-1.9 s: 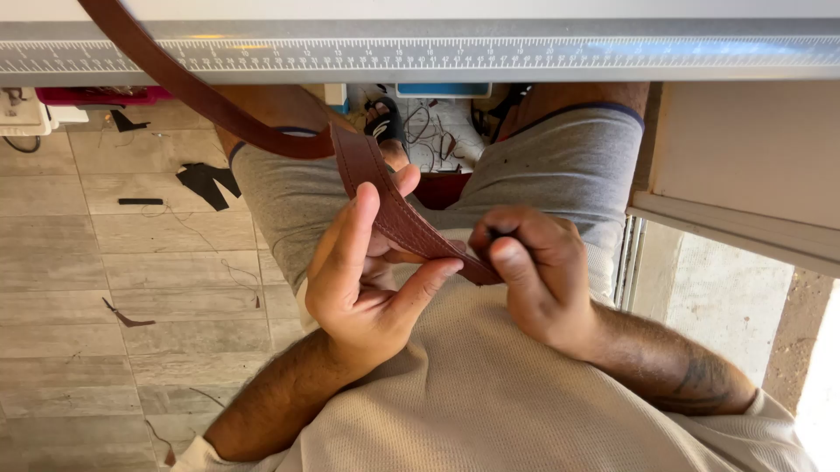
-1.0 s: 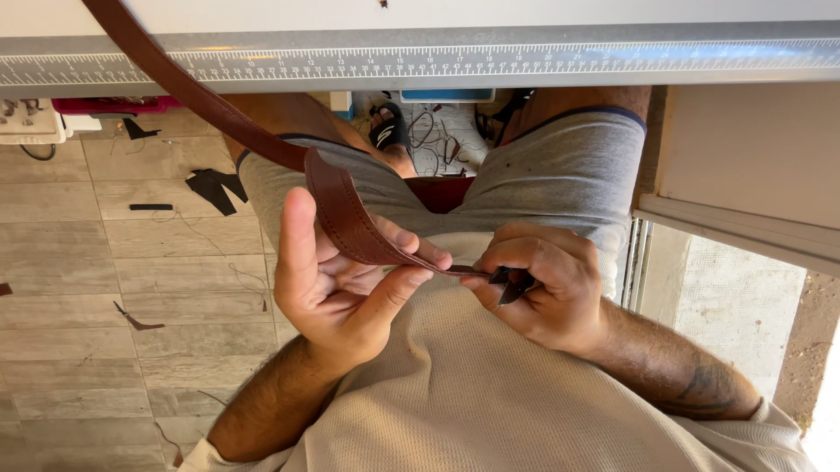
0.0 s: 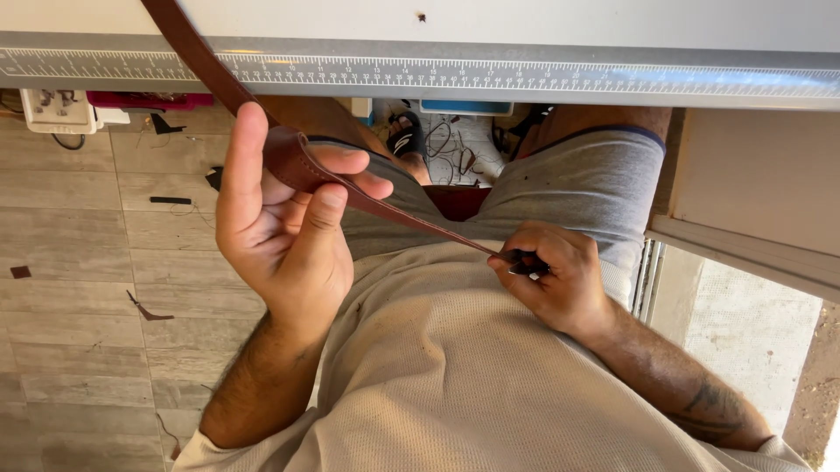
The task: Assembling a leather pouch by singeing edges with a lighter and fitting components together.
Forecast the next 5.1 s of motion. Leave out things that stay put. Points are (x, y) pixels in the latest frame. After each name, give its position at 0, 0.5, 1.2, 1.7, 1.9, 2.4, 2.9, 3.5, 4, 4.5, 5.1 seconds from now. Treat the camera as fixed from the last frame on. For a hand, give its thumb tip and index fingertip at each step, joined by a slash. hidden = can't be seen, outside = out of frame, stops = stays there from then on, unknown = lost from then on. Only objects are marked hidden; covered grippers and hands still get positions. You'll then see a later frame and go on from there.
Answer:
brown leather strap: (304, 170) (286, 152) (287, 149) (268, 115) (277, 101) (254, 92) (306, 114) (324, 94) (368, 115) (329, 89) (366, 84)
black thread snips: (525, 262) (546, 253) (561, 300) (526, 247) (531, 237) (492, 194) (444, 222) (477, 222) (484, 194) (464, 208) (469, 213)
left hand: (326, 189)/(247, 115) (324, 196)/(247, 97) (279, 190)/(242, 90) (257, 139)/(178, 47) (243, 119)/(154, 21) (282, 110)/(210, 18) (258, 69)/outside (252, 22)/outside (319, 56)/outside (277, 24)/outside (322, 66)/outside
right hand: (492, 255)/(510, 259) (508, 242)/(531, 239) (552, 264)/(565, 262) (506, 237)/(513, 240) (505, 234)/(517, 235) (432, 201)/(442, 142) (409, 219)/(416, 221) (450, 224)/(453, 216) (445, 224)/(442, 164) (418, 214)/(417, 219) (432, 217)/(428, 219)

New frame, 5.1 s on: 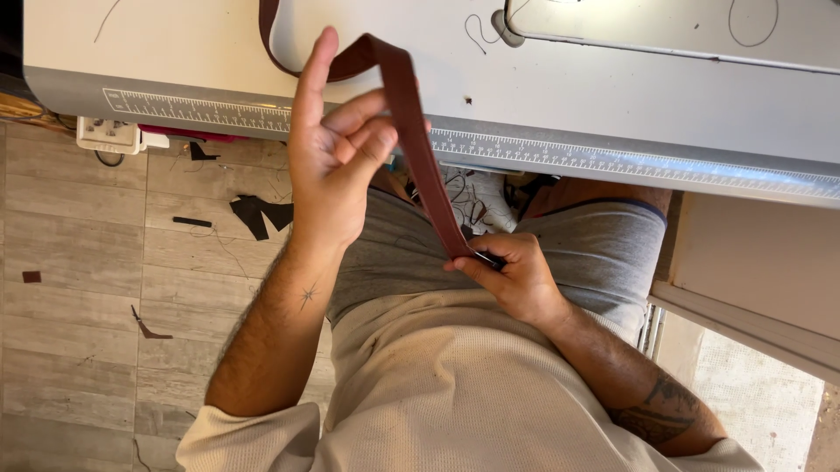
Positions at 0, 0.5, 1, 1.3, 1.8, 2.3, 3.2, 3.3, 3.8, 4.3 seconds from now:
brown leather strap: (415, 144) (451, 144) (438, 150) (404, 161) (377, 178) (385, 181) (404, 167) (414, 162) (404, 191) (406, 193)
black thread snips: (488, 260) (501, 266) (527, 268) (525, 273) (511, 268) (508, 272) (535, 283) (529, 275) (509, 263) (510, 267)
left hand: (391, 131)/(327, 37) (473, 213)/(471, 154) (481, 245)/(451, 160) (462, 271)/(407, 187) (453, 284)/(384, 211) (459, 282)/(395, 213) (453, 233)/(425, 178) (460, 233)/(432, 177) (466, 264)/(430, 217) (471, 266)/(433, 223)
right hand: (454, 261)/(450, 261) (458, 272)/(469, 272) (497, 282)/(492, 244) (518, 288)/(503, 251) (502, 277)/(498, 254) (498, 279)/(495, 263) (492, 282)/(508, 275) (509, 287)/(508, 267) (500, 269)/(483, 257) (502, 274)/(494, 273)

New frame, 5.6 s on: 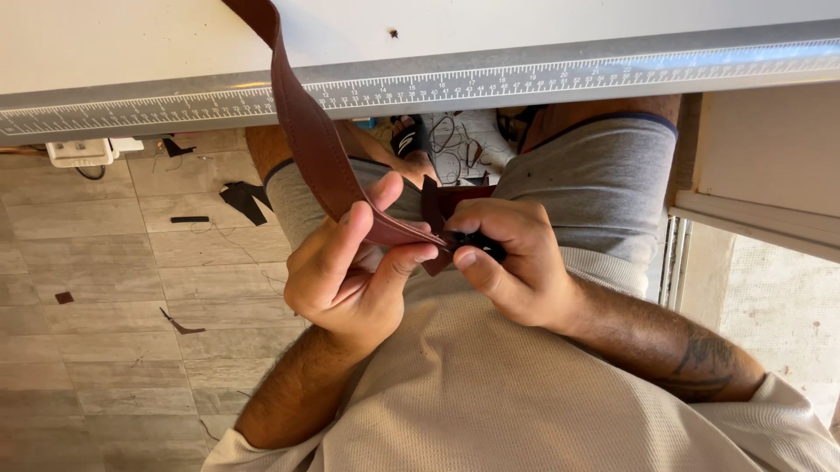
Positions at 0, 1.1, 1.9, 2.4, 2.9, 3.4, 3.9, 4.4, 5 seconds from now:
brown leather strap: (333, 181) (334, 186) (348, 181) (346, 149) (343, 160) (325, 174) (326, 177) (343, 200) (354, 157)
black thread snips: (475, 244) (467, 247) (469, 241) (471, 230) (483, 220) (463, 236) (456, 239) (503, 208) (507, 230)
left hand: (426, 250)/(363, 212) (429, 258)/(367, 215) (433, 251)/(386, 215) (377, 224)/(371, 175) (414, 247)/(346, 179) (406, 242)/(335, 210) (406, 240)/(335, 207) (394, 227)/(307, 170) (368, 185)/(296, 122)
right hand: (464, 256)/(451, 239) (456, 259)/(445, 253) (455, 254)/(454, 247) (469, 237)/(456, 237) (477, 235)/(463, 212) (453, 253)/(443, 232) (453, 249)/(440, 241) (453, 223)/(484, 213) (454, 235)/(489, 236)

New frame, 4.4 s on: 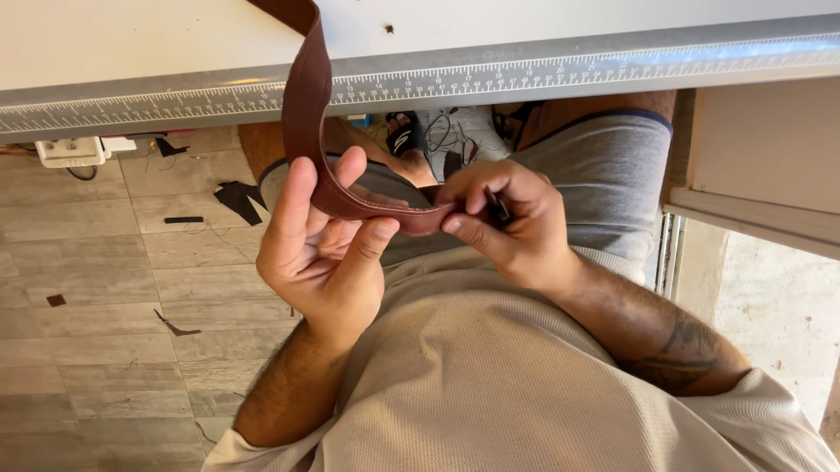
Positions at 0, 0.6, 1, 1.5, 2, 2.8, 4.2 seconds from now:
brown leather strap: (335, 199) (345, 155) (367, 134) (342, 95) (302, 77) (317, 112) (285, 142)
black thread snips: (496, 206) (500, 228) (509, 220) (495, 205) (498, 187) (461, 213) (451, 215)
left hand: (387, 226)/(297, 169) (359, 184)/(285, 120) (328, 105)/(265, 42) (281, 49)/outside (327, 100)/(273, 29) (274, 61)/outside (410, 218)/(315, 141)
right hand: (446, 221)/(477, 211) (448, 234)/(483, 234) (471, 225)/(496, 225) (480, 217)/(485, 201) (436, 186)/(472, 194) (421, 224)/(455, 227) (447, 226)/(422, 218)

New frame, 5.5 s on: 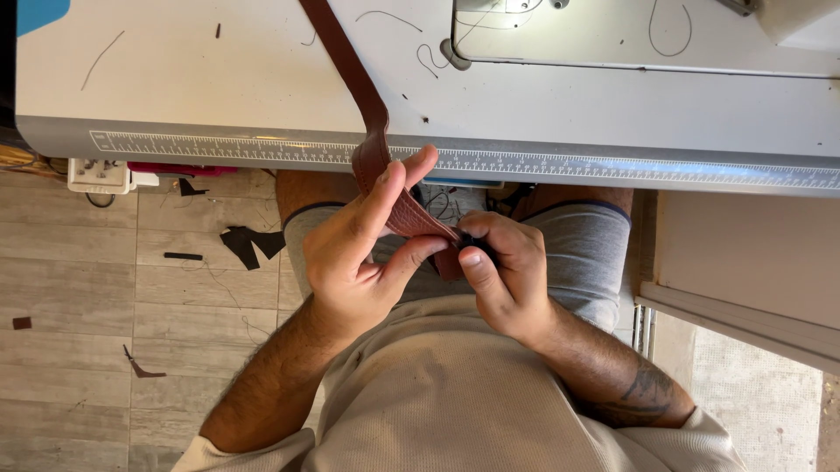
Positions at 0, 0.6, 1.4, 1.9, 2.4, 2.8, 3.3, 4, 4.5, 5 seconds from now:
brown leather strap: (373, 168) (368, 174) (362, 179) (361, 181) (367, 185) (368, 185) (394, 186) (379, 186) (384, 187) (386, 189)
black thread snips: (475, 244) (472, 242) (469, 248) (481, 234) (469, 247) (473, 241) (495, 268) (476, 275) stops
left hand: (446, 229)/(398, 167) (442, 233)/(394, 175) (431, 242)/(392, 189) (436, 240)/(390, 185) (435, 245)/(398, 194) (441, 243)/(396, 189) (388, 202)/(362, 138) (361, 157)/(332, 99) stops
right hand: (471, 252)/(458, 243) (465, 252)/(460, 241) (457, 256)/(454, 246) (485, 245)/(467, 235) (459, 256)/(454, 249) (468, 246)/(462, 248) (450, 268)/(470, 263) (449, 283)/(458, 274) (456, 281)/(460, 267) (457, 282)/(462, 268)

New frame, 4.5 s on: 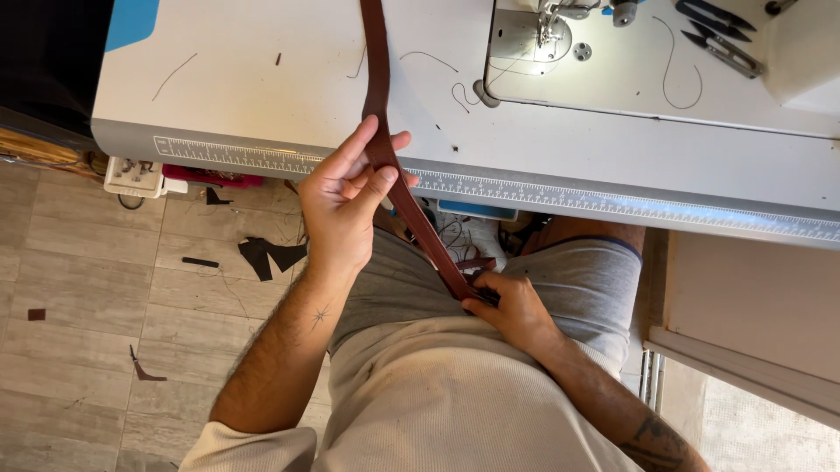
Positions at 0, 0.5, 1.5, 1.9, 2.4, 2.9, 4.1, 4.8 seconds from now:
brown leather strap: (407, 207) (408, 210) (421, 187) (421, 190) (407, 174) (403, 168) (407, 199) (466, 184)
black thread snips: (486, 295) (489, 297) (477, 251) (487, 274) (484, 282) (496, 262) (523, 210) (582, 134)
left hand: (397, 171)/(373, 118) (397, 175)/(373, 123) (427, 206)/(413, 158) (406, 151)/(393, 109) (392, 129)/(365, 81) (423, 184)/(389, 133) (453, 229)/(423, 188) (472, 223)/(458, 201)
right hand: (466, 304)/(471, 290) (466, 305)/(472, 292) (447, 248)/(447, 248) (452, 272)/(454, 272) (461, 283)/(457, 278) (479, 255)/(484, 243) (527, 218)/(496, 213) (487, 187)/(477, 180)

